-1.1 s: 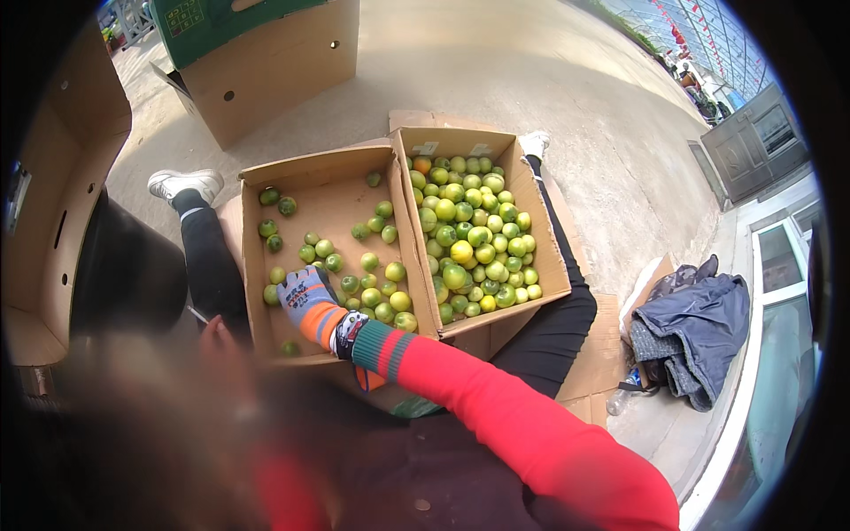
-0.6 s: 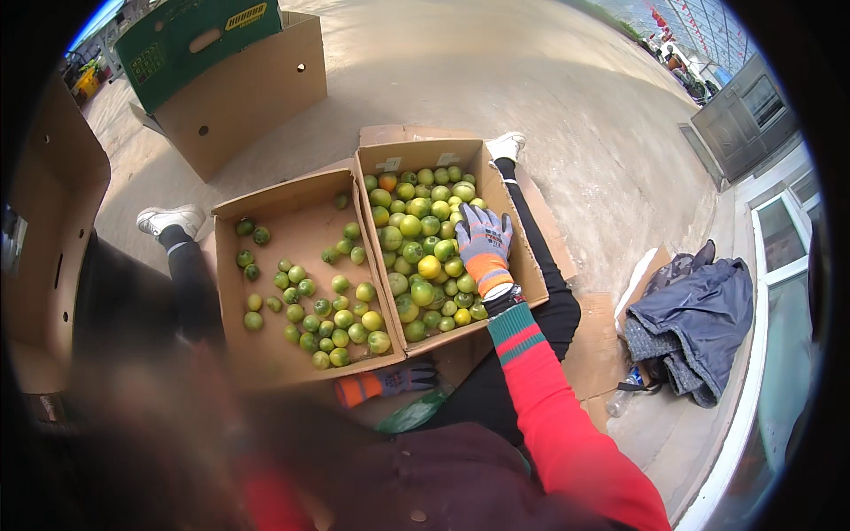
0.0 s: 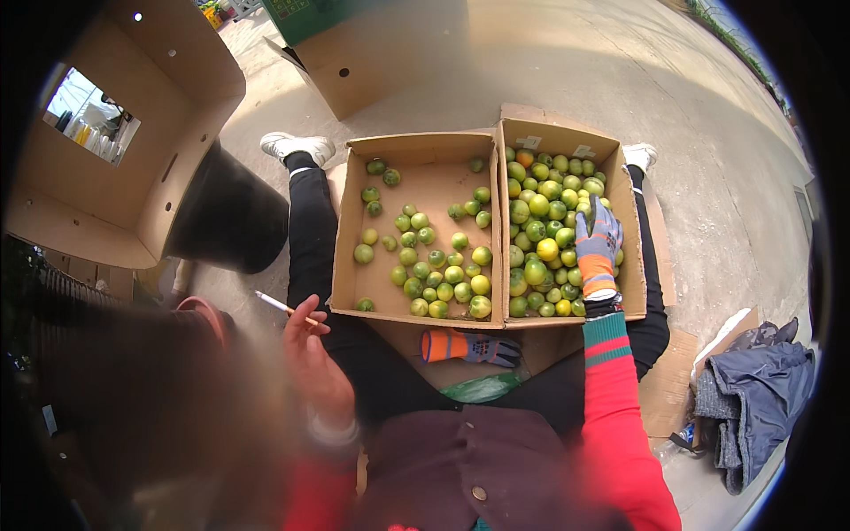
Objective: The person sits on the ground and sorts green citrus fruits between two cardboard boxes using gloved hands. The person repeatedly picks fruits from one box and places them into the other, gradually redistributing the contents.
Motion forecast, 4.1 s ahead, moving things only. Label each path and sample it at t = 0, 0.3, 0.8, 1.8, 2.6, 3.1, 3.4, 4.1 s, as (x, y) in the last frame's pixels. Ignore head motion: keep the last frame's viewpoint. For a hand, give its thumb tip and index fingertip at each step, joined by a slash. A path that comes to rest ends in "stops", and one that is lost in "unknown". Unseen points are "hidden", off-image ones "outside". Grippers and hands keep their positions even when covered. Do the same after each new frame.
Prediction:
white cigarette: (287, 309) outside (258, 504) (259, 435) (289, 489) (211, 425) (203, 350) hidden
dark green citrus fruit: (392, 177) (392, 177) (392, 177) (392, 177) (392, 177) (392, 177) (392, 177) (388, 198)
left hand: (309, 343)/(298, 305) outside outside outside outside (241, 525)/(183, 479) (241, 424)/(212, 396) (216, 427)/(225, 409)
right hand: (576, 216)/(592, 196) (581, 214)/(596, 195) (568, 209)/(580, 182) (475, 199)/(492, 163) (588, 188)/(604, 177) (401, 214)/(398, 184) (373, 237)/(370, 221) (391, 211)/(392, 187)

